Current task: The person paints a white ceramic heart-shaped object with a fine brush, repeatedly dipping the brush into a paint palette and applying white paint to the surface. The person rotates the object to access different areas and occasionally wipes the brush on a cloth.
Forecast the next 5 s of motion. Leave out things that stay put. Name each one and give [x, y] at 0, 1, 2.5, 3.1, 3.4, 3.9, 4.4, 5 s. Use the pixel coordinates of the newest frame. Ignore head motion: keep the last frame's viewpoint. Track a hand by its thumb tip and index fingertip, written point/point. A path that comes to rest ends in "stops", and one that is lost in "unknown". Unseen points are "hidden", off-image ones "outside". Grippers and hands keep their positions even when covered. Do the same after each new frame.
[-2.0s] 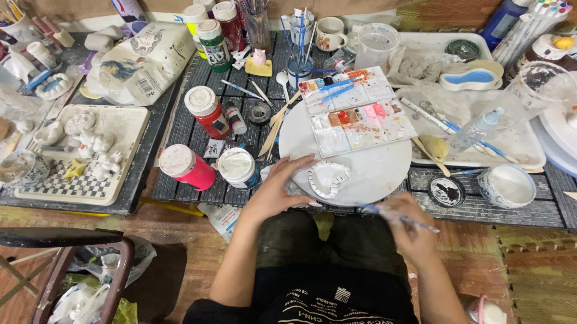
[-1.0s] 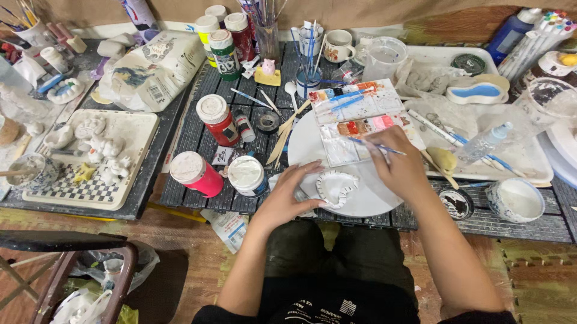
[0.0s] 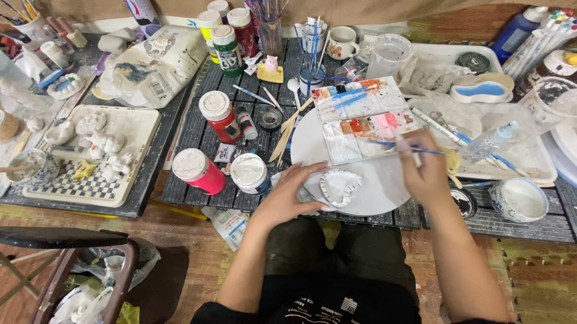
fine blue paintbrush: [405, 147] [440, 221] [419, 229] [414, 231] [421, 230] [409, 242] [440, 234] [455, 236]
left hand: [324, 210]/[324, 166] [326, 186]/[322, 157] [333, 190]/[326, 163] [332, 190]/[324, 164] [329, 189]/[328, 174] [326, 190]/[330, 176] [334, 192]/[332, 164] [344, 200]/[364, 188]
right hand: [399, 144]/[404, 147] [429, 211]/[429, 216] [412, 219]/[416, 228] [409, 221]/[412, 229] [421, 224]/[425, 229] [407, 236]/[412, 240] [443, 228]/[447, 234] [462, 233]/[464, 239]

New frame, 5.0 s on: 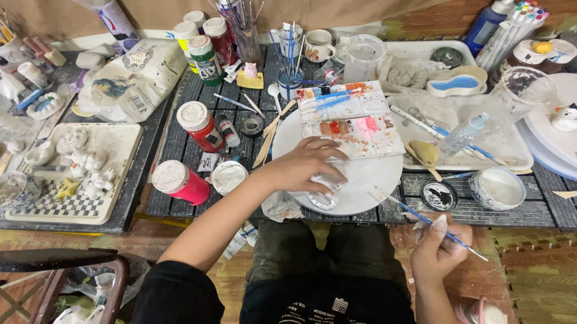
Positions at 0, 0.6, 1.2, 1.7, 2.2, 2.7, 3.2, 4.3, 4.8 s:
white ceramic heart-shaped dish: [324, 191] [329, 187] [336, 179] [337, 179] [339, 178] [337, 178] [343, 173] [345, 169] [348, 169]
fine blue paintbrush: [433, 224] [431, 225] [381, 221] [387, 231] [390, 236] [388, 226] [402, 222] [420, 220] [384, 220]
left hand: [325, 198]/[343, 185] [340, 195]/[339, 184] [328, 201]/[350, 169] [326, 204]/[350, 167] [328, 204]/[350, 166] [323, 199]/[347, 164] [325, 199]/[342, 158] [328, 181]/[336, 158] [327, 179]/[337, 159]
right hand: [439, 221]/[441, 226] [438, 221]/[441, 226] [381, 221]/[385, 222] [384, 225]/[381, 220] [384, 228]/[382, 232] [384, 224]/[386, 225] [404, 220]/[407, 224] [410, 208]/[411, 213] [378, 223]/[386, 220]

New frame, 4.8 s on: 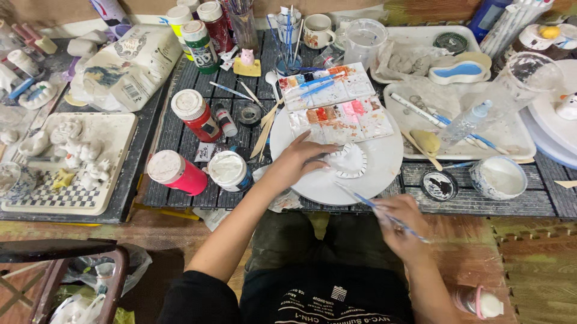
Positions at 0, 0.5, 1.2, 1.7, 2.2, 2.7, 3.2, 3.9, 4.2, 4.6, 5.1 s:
white ceramic heart-shaped dish: [347, 160] [347, 162] [357, 159] [365, 153] [365, 149] [367, 149] [364, 157] [350, 160] stops
fine blue paintbrush: [383, 212] [378, 213] [380, 209] [423, 194] [396, 211] [433, 202] [430, 219] [403, 214] [389, 215] [425, 206] [440, 205]
paint-stained white folding palette: [334, 105] [334, 105] [329, 105] [318, 110] [312, 112] [313, 113] [326, 108] [322, 107] [324, 107] [315, 111] [315, 111]
left hand: [325, 170]/[336, 150] [326, 163]/[335, 146] [331, 167]/[339, 148] [337, 177]/[345, 158] [345, 178]/[354, 158] [341, 180]/[354, 155] [332, 177]/[344, 159] [336, 173]/[335, 149] [342, 171]/[332, 142] [347, 171]/[335, 148] [334, 164]/[335, 147]
right hand: [377, 215]/[385, 212] [368, 207]/[375, 206] [376, 209]/[384, 210] [416, 187]/[427, 195] [391, 203]/[389, 205] [429, 193]/[435, 200] [420, 204]/[427, 210] [398, 204]/[403, 210] [385, 211]/[392, 215] [420, 198]/[427, 203] [434, 194]/[440, 199]

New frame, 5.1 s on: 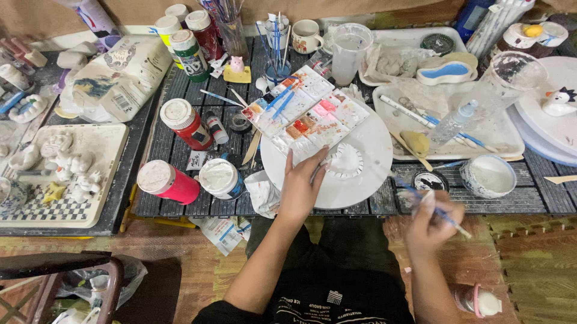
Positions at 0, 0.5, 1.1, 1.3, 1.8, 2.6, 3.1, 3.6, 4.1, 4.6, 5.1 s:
white ceramic heart-shaped dish: [343, 161] [349, 162] [350, 162] [352, 170] [344, 171] [337, 171] stops
fine blue paintbrush: [432, 206] [423, 173] [436, 177] [442, 179] [438, 181] [421, 184] [389, 176] [373, 170] [365, 178] stops
paint-stained white folding palette: [306, 115] [302, 116] [304, 114] [306, 115] [313, 114] [317, 113] stops
crumpled white wiping cloth: [263, 193] [263, 193] [263, 193] [263, 193] [263, 193] [263, 193] [263, 193] [241, 200] [229, 199] [244, 210] [234, 210]
left hand: [326, 168]/[326, 151] [363, 185]/[344, 131] [360, 181]/[352, 130] [358, 198]/[367, 142] [355, 192]/[345, 136] [297, 168]/[297, 160] [266, 168]/[268, 154] [276, 209]/[263, 183] [251, 198]/[252, 193] [273, 211]/[257, 186] [256, 209]/[251, 202]
right hand: [426, 194]/[432, 199] [422, 173]/[431, 175] [436, 176]/[444, 180] [443, 176]/[450, 182] [444, 182]/[447, 184] [436, 186]/[434, 187] [398, 182]/[398, 184] [385, 177]/[388, 173] [398, 176]/[412, 168] [294, 221]/[291, 200] [290, 203]/[284, 187]

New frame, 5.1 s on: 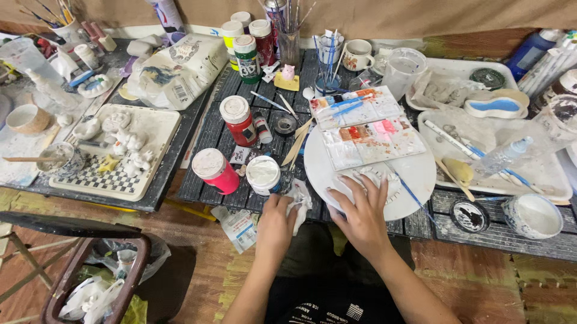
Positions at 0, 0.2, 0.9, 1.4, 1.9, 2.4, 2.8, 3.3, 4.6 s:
crumpled white wiping cloth: [298, 200] [294, 194] [398, 167] [419, 151] [402, 169] [392, 166] [380, 178] [379, 159] [402, 140]
left hand: [295, 209]/[291, 201] [289, 200]/[282, 191] [335, 209]/[373, 179] [326, 180]/[386, 169] [324, 160]/[363, 144] [314, 156]/[360, 138] [300, 157]/[342, 132] [326, 156]/[354, 140] [295, 162]/[366, 154]
right hand: [331, 208]/[330, 192] [329, 209]/[329, 191] [379, 185]/[378, 158] [399, 180]/[389, 156] [370, 204]/[362, 187] [379, 195]/[372, 176] [370, 209]/[362, 194] [361, 197]/[353, 178] [386, 182]/[381, 149]

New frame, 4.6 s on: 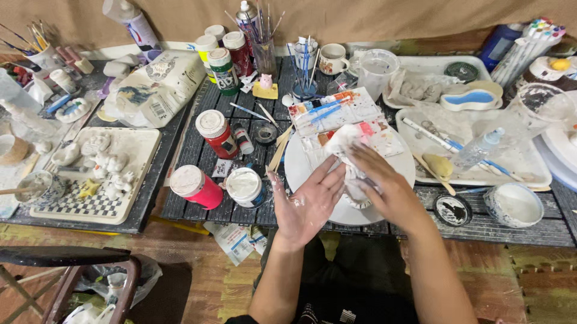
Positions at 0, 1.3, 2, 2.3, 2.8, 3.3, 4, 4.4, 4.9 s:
crumpled white wiping cloth: [345, 148] [352, 198] [402, 204] [360, 194] [327, 186] [333, 200] [326, 208] [339, 230] [451, 117]
left hand: [267, 173]/[338, 158] [337, 190]/[343, 181] [372, 210]/[368, 176] [358, 198]/[358, 176] [320, 186]/[328, 175] [289, 193]/[330, 165] [310, 192]/[305, 158] [283, 186]/[315, 154] [343, 207]/[334, 178]
right hand: [359, 184]/[351, 152] [373, 192]/[361, 178] [411, 197]/[401, 189] [382, 212]/[378, 170] [354, 214]/[363, 181] [348, 223]/[341, 205] [332, 218]/[330, 207] [345, 240]/[343, 231] [439, 158]/[446, 147]

